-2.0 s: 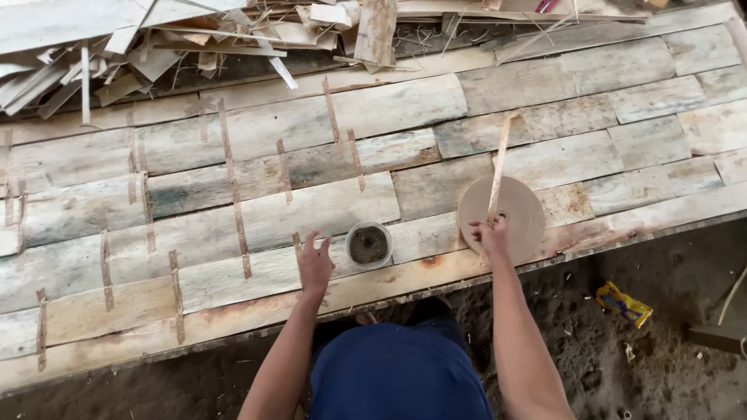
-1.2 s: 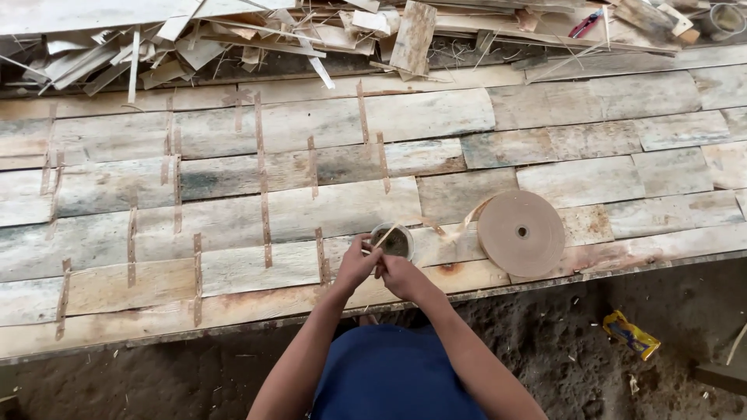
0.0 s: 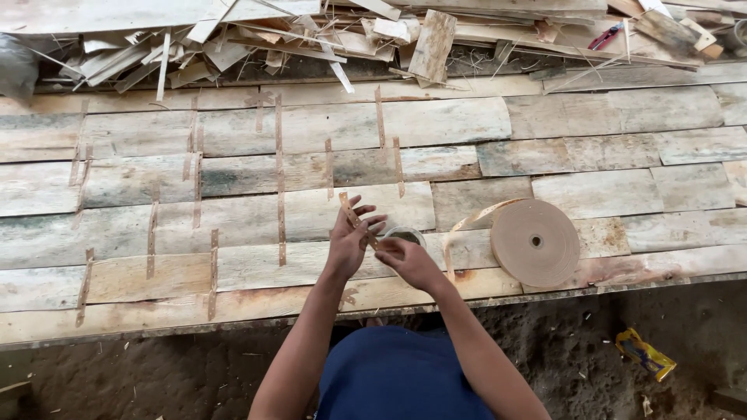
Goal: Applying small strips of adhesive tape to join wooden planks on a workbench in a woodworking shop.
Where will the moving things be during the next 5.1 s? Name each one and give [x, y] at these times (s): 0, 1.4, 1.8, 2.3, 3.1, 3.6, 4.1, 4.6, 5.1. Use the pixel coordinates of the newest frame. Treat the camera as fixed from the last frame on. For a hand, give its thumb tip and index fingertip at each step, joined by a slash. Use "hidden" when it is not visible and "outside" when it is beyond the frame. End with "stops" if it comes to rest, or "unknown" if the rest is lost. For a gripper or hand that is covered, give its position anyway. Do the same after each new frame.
strip of brown paper tape: [356, 219] [362, 245] [338, 249] [382, 248] [388, 240] [352, 250] [366, 252] [390, 239] [377, 235]
left hand: [366, 221]/[357, 197] [343, 216]/[320, 195] [378, 255]/[403, 227] [379, 254]/[404, 224] [386, 237]/[396, 204] [373, 219]/[377, 190] [385, 225]/[396, 190] [385, 242]/[403, 209] [394, 268]/[404, 241]
right hand: [371, 256]/[379, 244] [388, 253]/[388, 250] [384, 258]/[385, 255] [387, 258]/[387, 256] [395, 247]/[399, 234] [489, 181]/[493, 179] [404, 217]/[404, 213] [395, 245]/[398, 251] [406, 253]/[407, 262]

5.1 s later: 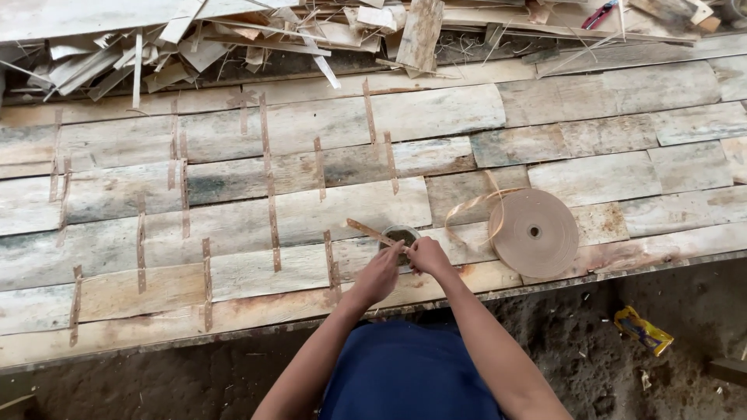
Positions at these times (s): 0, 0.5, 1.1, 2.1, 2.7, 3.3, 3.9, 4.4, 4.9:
small plastic cup with dark sponge: [399, 246] [399, 246] [399, 246] [399, 246] [401, 249] [348, 248] stops
strip of brown paper tape: [376, 234] [377, 238] [375, 236] [429, 242] [514, 191] [503, 180] [466, 199] [467, 192] [466, 189]
left hand: [395, 269]/[404, 241] [405, 282]/[406, 245] [406, 281]/[403, 243] [412, 277]/[403, 242] [411, 267]/[410, 268] [364, 255]/[366, 260] [462, 204]/[467, 189] [465, 195]/[450, 174] [462, 194]/[450, 171]
right hand: [406, 253]/[407, 262] [409, 254]/[409, 263] [410, 254]/[408, 262] [453, 236]/[452, 242] [509, 168]/[504, 178] [498, 171]/[498, 178] [477, 203]/[478, 204] [472, 197]/[466, 182] [472, 189]/[467, 177]

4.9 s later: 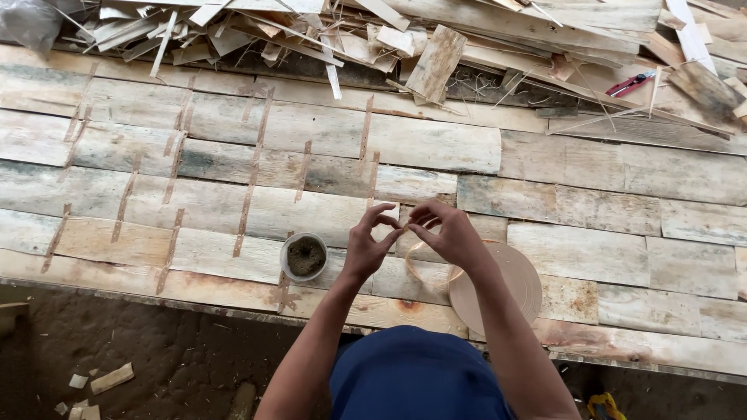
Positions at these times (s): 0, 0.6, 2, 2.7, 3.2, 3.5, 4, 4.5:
left hand: [403, 231]/[395, 206] [404, 229]/[393, 204] [388, 249]/[379, 232] [394, 272]/[382, 265] stops
right hand: [409, 229]/[408, 216] [412, 225]/[411, 210] [429, 191]/[432, 178] [412, 191]/[412, 182] [401, 193]/[404, 182] stops

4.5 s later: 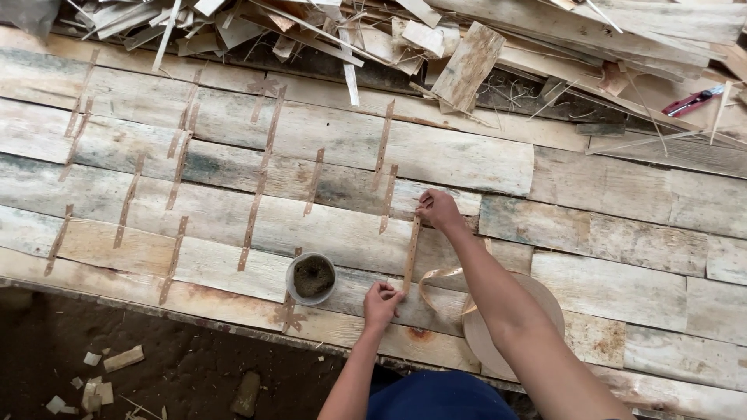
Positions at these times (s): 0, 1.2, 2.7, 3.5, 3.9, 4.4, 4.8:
left hand: [403, 295]/[392, 291] [402, 296]/[391, 293] [403, 292]/[391, 276] [399, 292]/[393, 279] [401, 292]/[396, 282] [385, 301]/[400, 292] [385, 306]/[403, 292]
right hand: [417, 213]/[419, 203] [421, 214]/[424, 214] [406, 303]/[404, 301] [403, 298]/[398, 303] stops

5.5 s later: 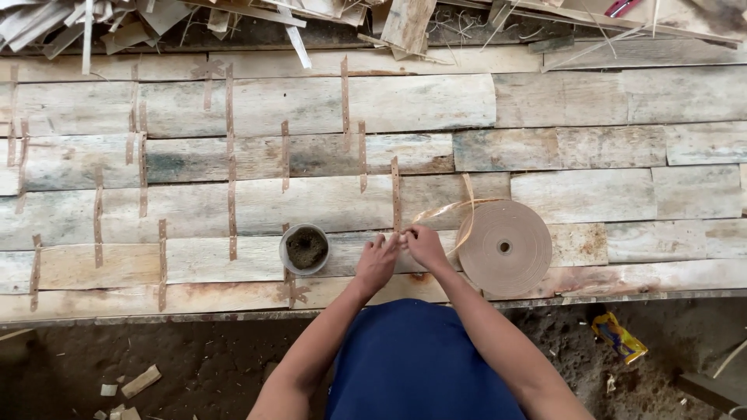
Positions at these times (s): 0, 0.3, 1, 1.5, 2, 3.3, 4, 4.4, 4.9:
strip of brown paper tape: hidden [432, 211] [413, 218] [413, 218] [413, 218] [413, 218] hidden hidden hidden
left hand: [390, 259]/[399, 245] [376, 228]/[386, 200] [383, 218]/[388, 192] stops
right hand: [407, 231]/[402, 233] [412, 217]/[399, 214] [402, 166]/[411, 170] [397, 171]/[410, 167] [391, 155]/[410, 162] [394, 189]/[408, 181] [392, 206]/[409, 197] [395, 221]/[411, 206] [389, 227]/[410, 212]

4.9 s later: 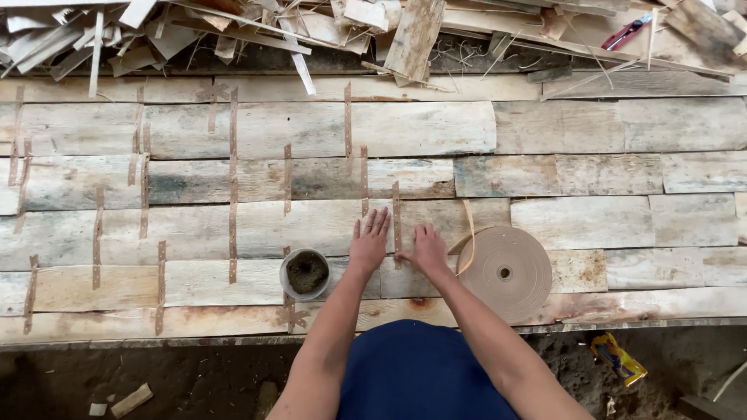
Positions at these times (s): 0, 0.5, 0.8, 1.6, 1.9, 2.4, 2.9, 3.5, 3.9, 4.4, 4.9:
strip of brown paper tape: hidden hidden hidden [452, 252] [449, 248] [450, 276] [421, 307] [407, 313] [404, 312] [405, 308] [423, 315]
left hand: [384, 240]/[390, 214] [382, 241]/[389, 217] [380, 239]/[390, 215] [397, 261]/[389, 265] [381, 296]/[374, 316] [370, 305]/[384, 314] [414, 279]/[402, 277] [395, 285]/[370, 274] [384, 285]/[358, 276] [382, 284]/[345, 277] [410, 292]/[416, 266]
right hand: [394, 254]/[414, 239] [397, 264]/[414, 246] [399, 251]/[413, 243] [477, 228]/[489, 224] [469, 227]/[478, 223] [443, 243]/[438, 242] [418, 288]/[410, 287] [413, 293]/[410, 288] [414, 289]/[413, 283] [415, 286]/[414, 282] [416, 295]/[415, 292]

